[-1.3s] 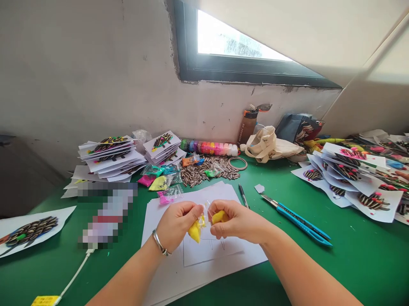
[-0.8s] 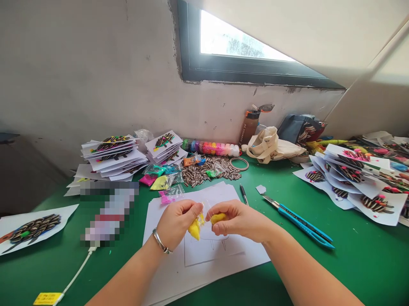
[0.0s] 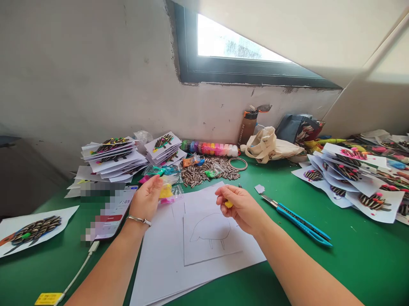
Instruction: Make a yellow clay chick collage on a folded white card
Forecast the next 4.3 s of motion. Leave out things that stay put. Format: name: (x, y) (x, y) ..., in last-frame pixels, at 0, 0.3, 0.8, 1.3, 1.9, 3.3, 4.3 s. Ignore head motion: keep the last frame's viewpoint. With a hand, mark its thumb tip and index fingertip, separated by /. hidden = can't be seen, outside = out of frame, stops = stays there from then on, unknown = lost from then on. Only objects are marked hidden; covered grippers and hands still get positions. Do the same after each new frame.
piece of yellow clay: (229, 204) (232, 203) (223, 202) hidden hidden (204, 210) (203, 206)
left hand: (162, 178)/(160, 174) (166, 181)/(164, 175) (177, 190)/(179, 186) (180, 196)/(206, 192) (190, 201)/(224, 203) (206, 206)/(212, 208) (202, 200)/(206, 197)
right hand: (222, 188)/(219, 194) (223, 186)/(219, 186) (223, 187)/(217, 190) (181, 234)/(186, 195) (184, 249)/(187, 199) (204, 215)/(201, 196) (207, 207)/(200, 203)

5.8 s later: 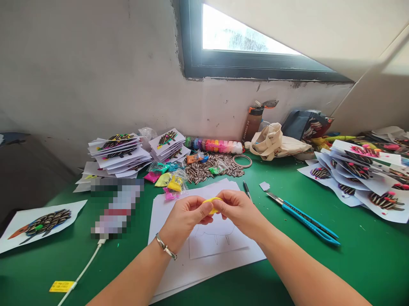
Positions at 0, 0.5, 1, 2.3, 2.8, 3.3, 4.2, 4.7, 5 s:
left hand: (215, 202)/(214, 209) (213, 201)/(211, 205) (213, 203)/(212, 205) (215, 206)/(212, 196) (210, 200)/(210, 195) (207, 199)/(208, 207) (211, 205)/(209, 194) (213, 207)/(209, 195) (213, 206)/(213, 198)
right hand: (211, 201)/(215, 209) (210, 204)/(216, 214) (212, 201)/(215, 211) (208, 208)/(206, 203) (212, 201)/(212, 209) (206, 214)/(209, 211) (213, 201)/(211, 203) (213, 203)/(216, 204) (215, 204)/(216, 205)

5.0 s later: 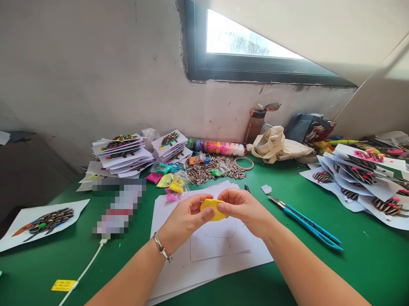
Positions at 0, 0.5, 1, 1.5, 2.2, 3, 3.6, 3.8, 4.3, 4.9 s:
piece of yellow clay: (213, 209) (213, 216) (212, 217) (214, 217) (220, 215) (215, 208) (211, 208) (211, 213) (212, 211) (212, 209)
left hand: (216, 208)/(215, 200) (214, 208)/(213, 215) (212, 200)/(211, 217) (216, 205)/(214, 200) (222, 215)/(218, 218) (217, 210)/(214, 212) (213, 204)/(209, 208) (214, 207)/(208, 212) (214, 204)/(216, 215) (214, 204)/(214, 214)
right hand: (218, 206)/(219, 207) (215, 207)/(214, 211) (212, 206)/(214, 210) (212, 205)/(212, 212) (214, 202)/(219, 211) (216, 200)/(213, 197) (215, 204)/(213, 207) (214, 207)/(215, 210) (215, 204)/(219, 214) (213, 213)/(215, 210)

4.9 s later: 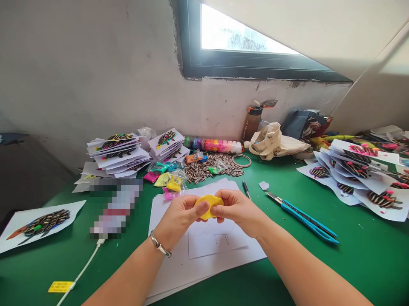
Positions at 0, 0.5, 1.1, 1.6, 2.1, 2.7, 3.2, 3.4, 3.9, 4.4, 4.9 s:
piece of yellow clay: (209, 207) (207, 206) (208, 205) (209, 208) (210, 213) (211, 209) (214, 224) (215, 223) stops
left hand: (210, 201)/(210, 211) (209, 200)/(206, 210) (212, 202)/(214, 210) (216, 209)/(215, 215) (210, 200)/(209, 214) (209, 201)/(211, 207) (201, 216)/(204, 212) (199, 215)/(203, 215) (203, 220)/(204, 213) stops
right hand: (210, 210)/(212, 207) (208, 215)/(205, 214) (212, 204)/(211, 208) (212, 204)/(215, 210) (212, 201)/(214, 208) (211, 206)/(212, 206) (214, 215)/(216, 220) (215, 214)/(217, 219) (216, 213)/(216, 219) (223, 216)/(220, 215) (227, 216)/(226, 215)

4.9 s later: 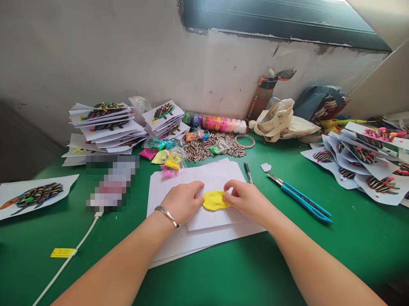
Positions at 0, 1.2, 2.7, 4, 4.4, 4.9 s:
right hand: (226, 195)/(224, 194) (235, 196)/(238, 202) (239, 214)/(232, 203) (238, 218)/(229, 206) stops

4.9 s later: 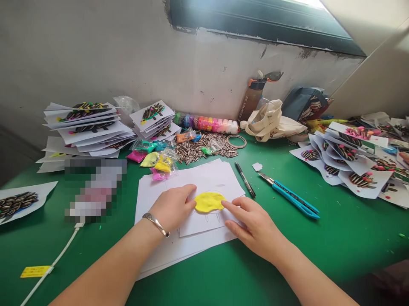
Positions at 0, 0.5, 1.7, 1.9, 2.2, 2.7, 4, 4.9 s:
right hand: (230, 222)/(220, 206) (228, 225)/(218, 208) (223, 230)/(213, 214) (226, 227)/(217, 208) (227, 225)/(219, 213) (232, 219)/(223, 213) (231, 211)/(224, 205) (229, 223)/(220, 210)

